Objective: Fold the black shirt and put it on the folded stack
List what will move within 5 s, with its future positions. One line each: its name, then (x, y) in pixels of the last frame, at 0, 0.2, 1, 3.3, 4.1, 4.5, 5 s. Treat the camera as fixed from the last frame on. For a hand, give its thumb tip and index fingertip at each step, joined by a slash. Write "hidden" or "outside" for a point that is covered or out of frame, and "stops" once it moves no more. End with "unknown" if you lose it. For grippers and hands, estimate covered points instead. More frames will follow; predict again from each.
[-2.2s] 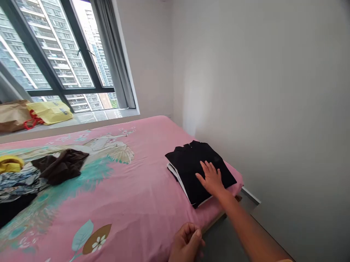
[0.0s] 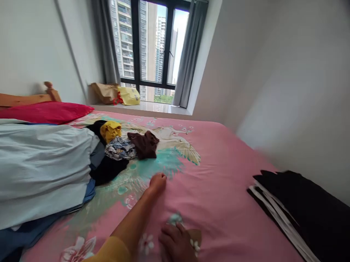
black shirt: (309, 210) (309, 210) (309, 210) (334, 211) (320, 203) (323, 204) (341, 213)
dark brown garment: (144, 143) (144, 143) (143, 142) hidden (159, 188) stops
stack of folded black and white clothes: (279, 217) (279, 217) (279, 217) (309, 240) (304, 237) (310, 239) (319, 249)
left hand: (164, 172)/(163, 175) (174, 190)/(174, 190) (154, 156)/(152, 158) unknown

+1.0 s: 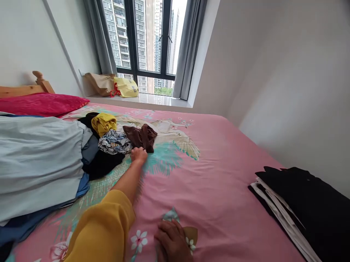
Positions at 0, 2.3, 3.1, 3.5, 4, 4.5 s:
black shirt: (309, 204) outside (338, 207) (342, 208) outside outside
dark brown garment: (142, 137) hidden (158, 186) stops
stack of folded black and white clothes: (282, 217) (322, 248) (316, 244) (324, 247) (335, 259) (335, 259)
right hand: (159, 247)/(155, 237) outside outside outside outside outside

